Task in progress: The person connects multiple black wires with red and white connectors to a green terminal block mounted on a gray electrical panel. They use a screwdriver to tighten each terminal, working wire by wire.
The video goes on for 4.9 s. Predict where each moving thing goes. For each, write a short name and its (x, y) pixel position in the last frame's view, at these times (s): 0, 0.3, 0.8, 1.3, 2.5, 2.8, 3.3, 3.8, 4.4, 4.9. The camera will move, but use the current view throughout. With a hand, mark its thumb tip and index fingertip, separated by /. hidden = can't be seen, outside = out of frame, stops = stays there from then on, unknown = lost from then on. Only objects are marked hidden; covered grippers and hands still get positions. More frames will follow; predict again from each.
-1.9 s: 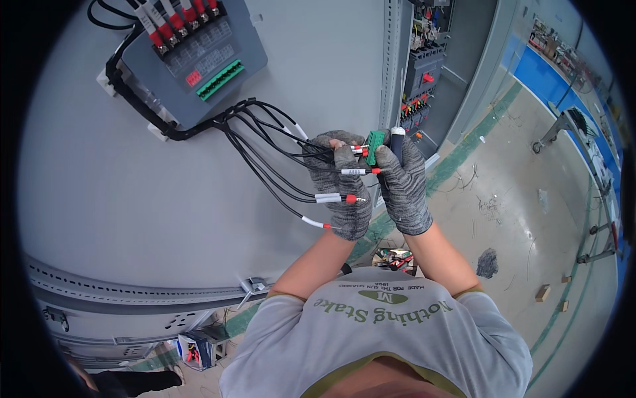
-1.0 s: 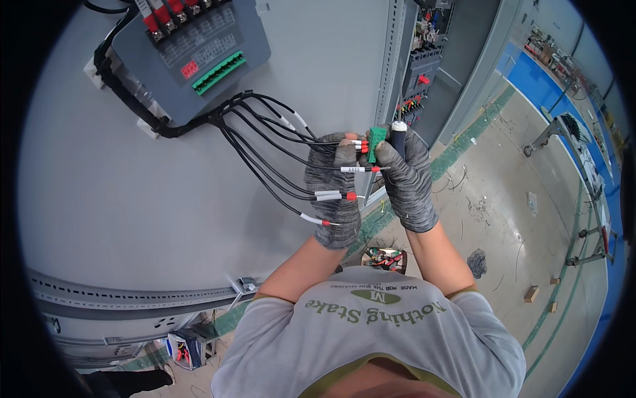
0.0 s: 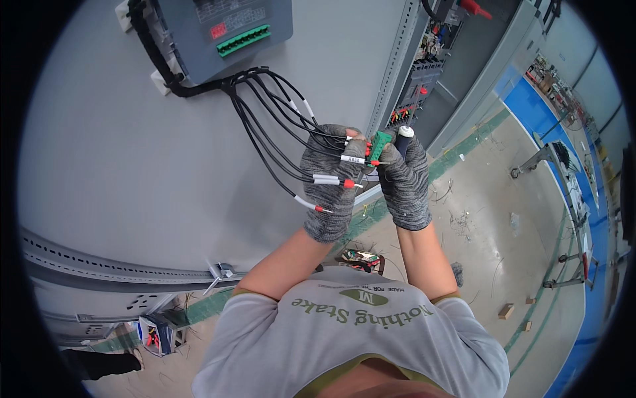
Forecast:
green terminal block plug: (380, 147) (378, 152) (382, 148) (382, 146) (368, 114) (368, 109) (370, 107) (369, 103) (369, 102) (363, 102)
screwdriver with dark blue and white handle: (405, 135) (407, 138) (412, 135) (410, 132) (437, 125) (442, 160) (426, 152) (417, 144) stops
bunch of black wires with red ferrules and white labels: (303, 121) (300, 123) (305, 120) (303, 118) (296, 102) (294, 100) (295, 97) (292, 92) (293, 94) (287, 96)
left hand: (362, 143)/(354, 133) (359, 150)/(352, 142) (369, 146)/(361, 141) (368, 141)/(363, 138) (353, 109)/(356, 110) (355, 103)/(356, 103) (356, 104)/(352, 101) (357, 100)/(354, 100) (357, 101)/(354, 101) (350, 99)/(349, 98)
right hand: (384, 145)/(384, 138) (388, 148)/(388, 142) (391, 141)/(391, 134) (390, 140)/(388, 133) (439, 146)/(444, 128) (450, 185)/(456, 168) (437, 184)/(436, 158) (429, 179)/(427, 157) (420, 182)/(423, 151) (415, 171)/(427, 141)

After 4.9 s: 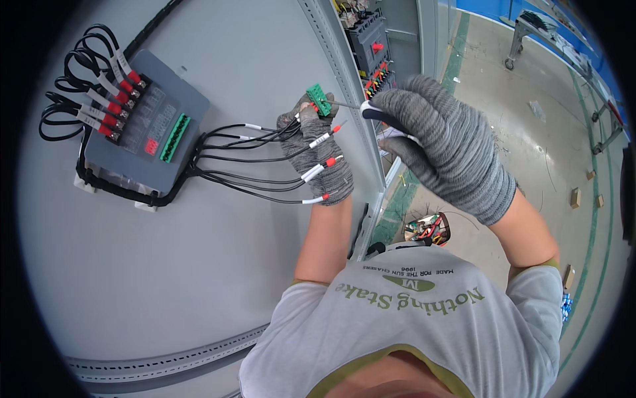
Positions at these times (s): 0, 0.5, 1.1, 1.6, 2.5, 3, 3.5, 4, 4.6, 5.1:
left hand: (305, 105)/(306, 103) (308, 107)/(310, 105) (303, 109)/(305, 110) (300, 106)/(304, 110) (307, 109)/(306, 111) (313, 106)/(308, 108) (315, 109)/(311, 111) stops
right hand: (393, 135)/(381, 101) (394, 134)/(387, 96) (388, 137)/(381, 88) (395, 127)/(382, 81) (390, 131)/(391, 84) (400, 133)/(393, 102) (391, 142)/(377, 107) (400, 119)/(381, 108) (393, 134)/(363, 107) (410, 135)/(374, 106)

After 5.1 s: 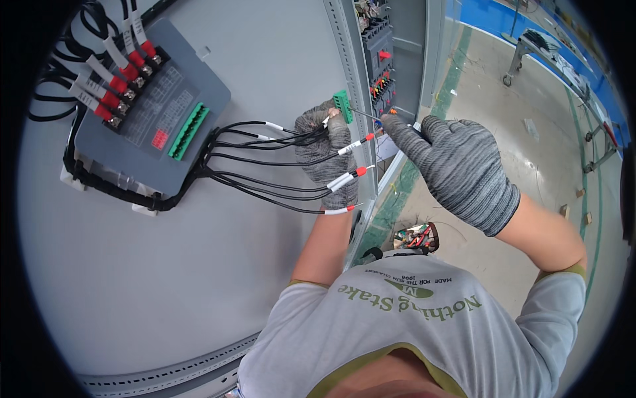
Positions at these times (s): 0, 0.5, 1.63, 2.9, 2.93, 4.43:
green terminal block plug: (343, 105) (345, 108) (341, 108) (355, 107) (354, 107) (368, 108)
screwdriver with dark blue and white handle: (393, 124) (406, 143) (399, 131) (403, 152) (402, 150) (387, 103)
bunch of black wires with red ferrules and white labels: (272, 139) (272, 137) (259, 136) (272, 135) (271, 135) (282, 130)
black wire with red ferrule and white label: (349, 147) (349, 147) (349, 147) (349, 147) (349, 147) (361, 168)
left hand: (336, 111)/(332, 113) (337, 114)/(333, 117) (326, 108)/(323, 109) (343, 110)/(337, 110) (342, 110)/(336, 110) (365, 170)/(364, 147)
right hand: (429, 151)/(397, 118) (417, 139)/(392, 133) (422, 157)/(381, 113) (412, 151)/(389, 138) (411, 151)/(388, 140) (376, 102)/(361, 99)

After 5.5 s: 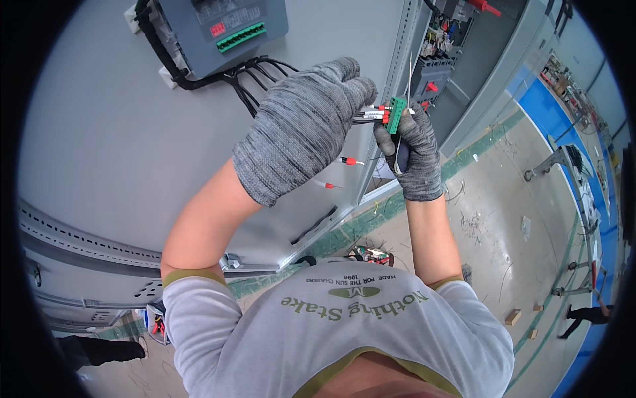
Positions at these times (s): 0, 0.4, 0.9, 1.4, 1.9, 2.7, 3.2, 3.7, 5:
green terminal block plug: (396, 114) (397, 116) (394, 118) (388, 127) (390, 121) (388, 126) (384, 133) (377, 106) (385, 97)
screwdriver with dark blue and white handle: (408, 117) (410, 117) (409, 118) (404, 125) (408, 119) (409, 124) (419, 121) (425, 168) (426, 137)
bunch of black wires with red ferrules and white labels: (278, 68) (274, 69) (275, 69) (274, 79) (270, 76) (306, 109) (307, 105) (298, 87) (302, 88)
black wire with red ferrule and white label: (372, 115) (372, 117) (369, 118) (365, 126) (373, 124) (372, 123) (370, 127) (363, 102) (370, 93)
left hand: (354, 104)/(358, 96) (356, 104)/(359, 96) (356, 108)/(353, 100) (361, 111)/(356, 104) (370, 121)/(376, 102) (364, 122)/(365, 118) (369, 118)/(372, 122) (357, 100)/(366, 101) (363, 88)/(374, 89)
right hand: (407, 112)/(390, 105) (407, 112)/(391, 107) (405, 113)/(390, 109) (397, 121)/(386, 118) (400, 116)/(390, 115) (397, 119)/(392, 121) (393, 124)/(401, 121) (419, 182)/(423, 161) (440, 180)/(431, 150)

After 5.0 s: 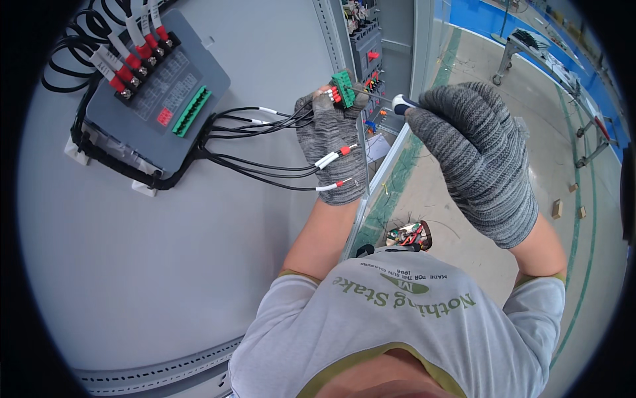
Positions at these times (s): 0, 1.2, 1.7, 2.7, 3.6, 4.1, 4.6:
right hand: (436, 135)/(415, 113) (423, 124)/(416, 90) (428, 123)/(423, 74) (431, 136)/(436, 114) (437, 132)/(401, 98) (432, 144)/(406, 104) (417, 115)/(398, 99)

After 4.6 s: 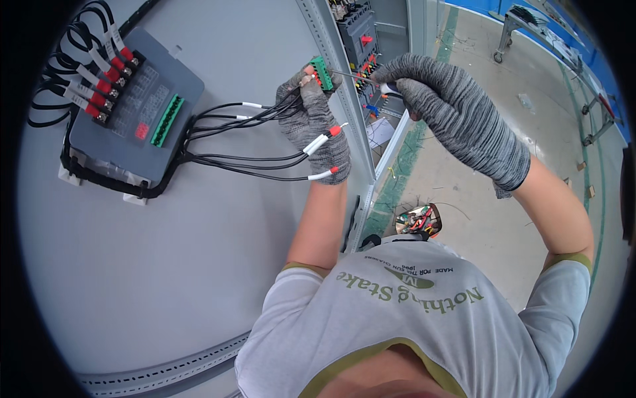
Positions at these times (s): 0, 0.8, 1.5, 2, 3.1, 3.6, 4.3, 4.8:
green terminal block plug: (322, 74) (319, 78) (338, 88) (348, 103) (346, 92) (344, 85) (351, 80) (352, 81)
screwdriver with dark blue and white handle: (389, 89) (373, 79) (423, 98) (366, 88) (362, 79) (362, 78) (361, 66) (361, 66)
bunch of black wires with red ferrules and white labels: (248, 118) (249, 121) (257, 125) (270, 127) (271, 127) (299, 114) (312, 121) (319, 114)
black wire with red ferrule and white label: (307, 78) (305, 82) (317, 95) (325, 109) (321, 105) (320, 99) (330, 98) (330, 96)
black wire with red ferrule and white label: (319, 176) (319, 176) (319, 176) (319, 176) (308, 207) (308, 71) (325, 93) (322, 88)
left hand: (308, 78)/(309, 73) (309, 81)/(308, 74) (322, 90)/(324, 83) (326, 137)/(309, 124) (277, 200)/(276, 193) (297, 93)/(288, 80) (311, 103)/(307, 90) (306, 98)/(300, 92)
right hand: (404, 94)/(384, 79) (412, 94)/(365, 75) (410, 109)/(399, 90) (349, 100)/(339, 97) (348, 87)/(334, 88) (346, 88)/(333, 77) (359, 70)/(339, 78) (357, 68)/(342, 76)

